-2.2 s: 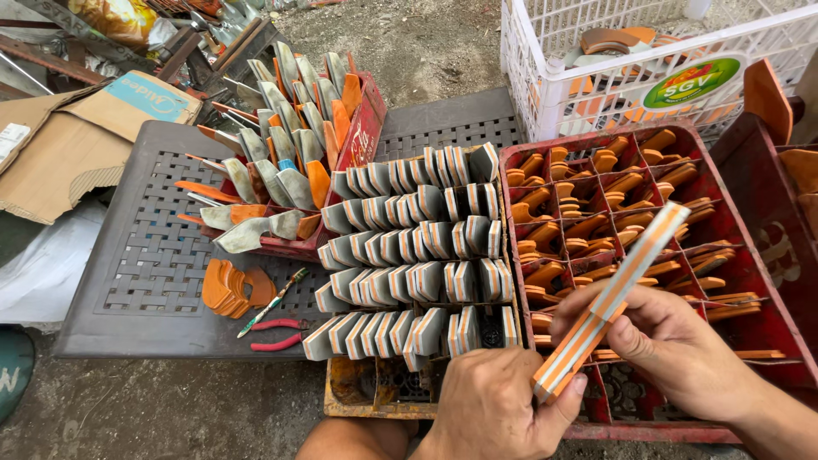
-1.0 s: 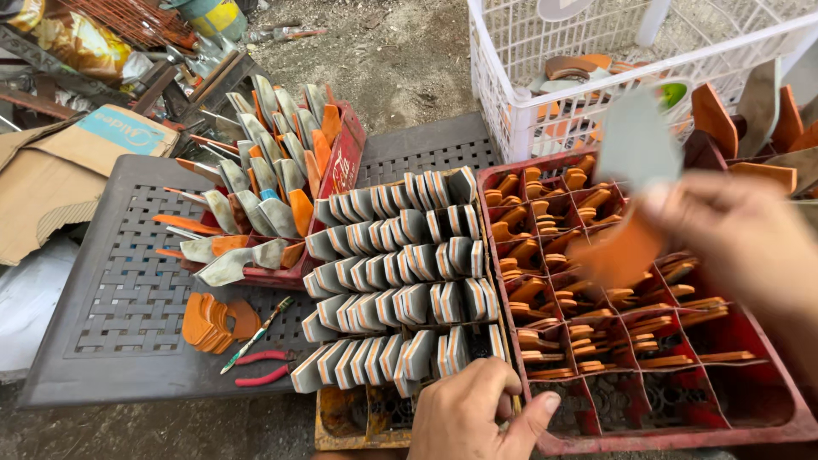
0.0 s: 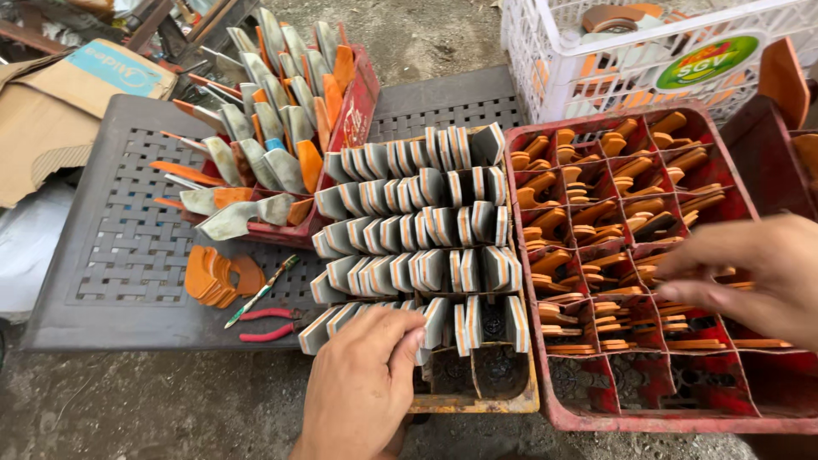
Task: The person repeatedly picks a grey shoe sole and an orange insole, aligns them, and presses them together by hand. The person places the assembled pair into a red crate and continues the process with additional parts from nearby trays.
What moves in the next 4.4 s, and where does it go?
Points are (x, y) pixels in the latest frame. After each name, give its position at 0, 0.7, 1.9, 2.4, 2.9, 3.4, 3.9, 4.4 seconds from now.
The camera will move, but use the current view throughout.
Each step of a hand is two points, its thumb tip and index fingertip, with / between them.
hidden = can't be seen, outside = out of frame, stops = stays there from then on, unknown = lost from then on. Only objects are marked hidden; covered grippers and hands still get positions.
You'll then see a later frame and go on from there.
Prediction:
grey layered sole piece: (473, 322) (473, 322) (645, 359) (519, 334) (519, 329) (527, 332) (530, 337) (545, 339)
left hand: (420, 333)/(418, 324) (492, 364)/(478, 302) (615, 399)/(567, 324) (547, 369)/(539, 326) (548, 366)/(541, 326) (554, 369)/(546, 328) (555, 369)/(547, 337) (565, 377)/(562, 340)
right hand: (661, 294)/(658, 274) (679, 326)/(688, 309) (715, 436)/(659, 291) (755, 308)/(764, 300) (749, 322)/(761, 291) (799, 355)/(755, 307) (785, 326)/(790, 324) (782, 341)/(768, 323)

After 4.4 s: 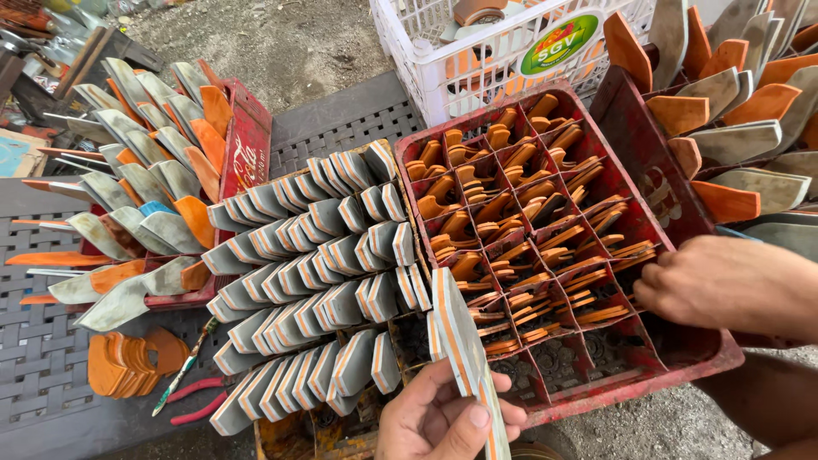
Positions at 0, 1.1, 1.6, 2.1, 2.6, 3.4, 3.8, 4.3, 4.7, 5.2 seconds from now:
grey layered sole piece: (467, 358) (473, 355) (478, 367) (478, 375) (492, 369) (592, 322) (539, 322) (530, 324) (528, 329) (517, 314)
curved orange insole piece: hidden (650, 301) (597, 395) (559, 379) (518, 350) (468, 361) (488, 372) (488, 366) (491, 364) (497, 348)
left hand: (478, 402)/(480, 357) (481, 402)/(482, 357) (487, 395)/(503, 360) (490, 404)/(486, 350) (516, 389)/(514, 367) (483, 381)/(444, 331) (497, 386)/(478, 354) (495, 381)/(476, 350) (498, 382)/(483, 358) (508, 385)/(495, 343)
right hand: (687, 300)/(673, 285) (669, 296)/(665, 285) (617, 324)/(589, 329) (556, 315)/(550, 304) (513, 427)/(495, 361) (557, 351)/(522, 308) (524, 353)/(504, 323) (511, 357)/(497, 330) (512, 361)/(492, 335) (508, 346)/(493, 327)

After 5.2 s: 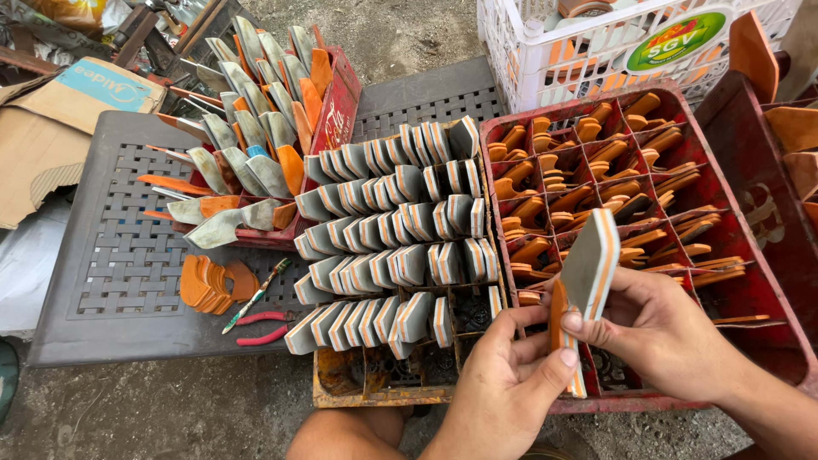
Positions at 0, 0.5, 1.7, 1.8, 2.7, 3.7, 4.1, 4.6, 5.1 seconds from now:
grey layered sole piece: (587, 287) (583, 286) (587, 287) (587, 284) (612, 279) (573, 285) (622, 307) (657, 300) (561, 292)
curved orange insole piece: (557, 319) (558, 318) (559, 315) (559, 313) (564, 325) (553, 324) (557, 337) (592, 361) (586, 351)
left hand: (568, 351)/(555, 316) (567, 351)/(560, 325) (566, 351)/(564, 317) (572, 345)/(573, 309) (586, 372)/(539, 310) (560, 346)/(567, 333) (577, 376)/(564, 339) (589, 394)/(603, 360) (604, 413)/(586, 343)
right hand: (570, 318)/(555, 301) (563, 319)/(551, 301) (565, 314)/(559, 295) (565, 314)/(561, 295) (582, 311)/(573, 287) (561, 407)/(538, 303) (570, 335)/(561, 295) (613, 342)/(561, 305) (602, 326)/(564, 325)

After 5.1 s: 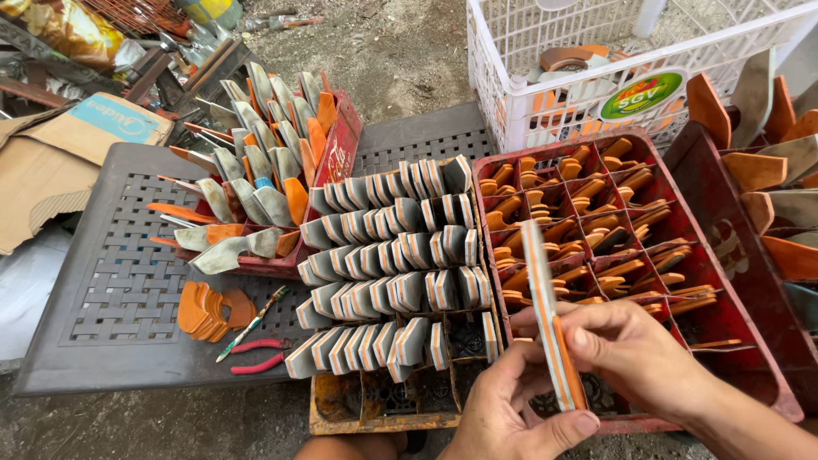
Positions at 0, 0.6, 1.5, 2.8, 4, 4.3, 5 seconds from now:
grey layered sole piece: (544, 309) (549, 314) (570, 363) (496, 333) (530, 337) (532, 341) (508, 323)
curved orange insole piece: (569, 364) (577, 374) hidden hidden (542, 387) (538, 379) (527, 359)
curved orange insole piece: (716, 344) (716, 344) (716, 344) hidden (565, 382) (561, 380) (550, 366)
left hand: (586, 421)/(569, 358) (591, 405)/(562, 339) (575, 420)/(576, 376) (516, 369)/(523, 351) (551, 377)/(553, 346) (557, 384)/(555, 350) (547, 372)/(549, 335)
right hand: (582, 340)/(548, 340) (570, 346)/(541, 342) (586, 360)/(548, 352) (713, 319)/(708, 308) (566, 367)/(553, 333) (558, 379)/(547, 346) (569, 438)/(541, 305)

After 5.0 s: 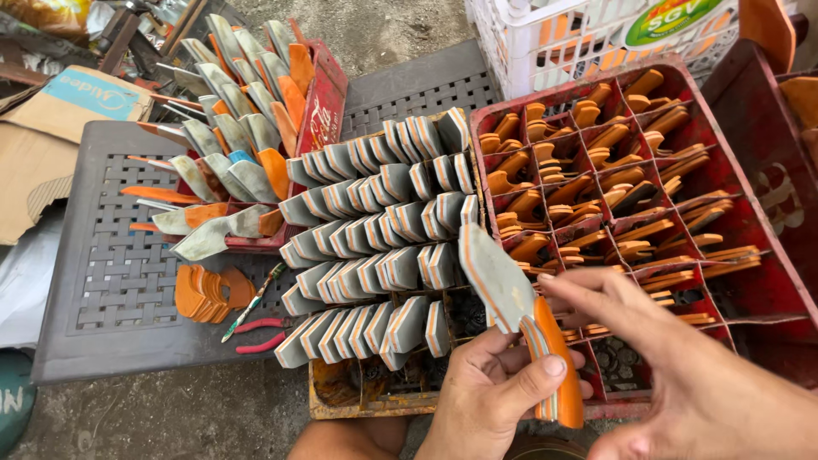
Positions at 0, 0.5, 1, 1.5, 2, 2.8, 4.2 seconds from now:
grey layered sole piece: (511, 307) (518, 306) (518, 315) (557, 345) (555, 279) (581, 247) (577, 274)
curved orange insole piece: (534, 348) (541, 351) (540, 360) (558, 405) hidden hidden hidden
curved orange insole piece: (560, 358) (561, 358) (558, 365) (572, 380) (586, 360) (563, 325) (584, 355)
left hand: (557, 365)/(560, 317) (560, 365)/(562, 311) (559, 376)/(566, 336) (579, 392)/(579, 345) (575, 382)/(575, 357) (591, 381)/(539, 301) (573, 387)/(554, 326)
right hand: (582, 442)/(548, 288) (575, 433)/(548, 291) (578, 442)/(548, 289) (567, 373)/(531, 324) (597, 313)/(600, 302) (600, 323)/(626, 307) (635, 344)/(600, 291)

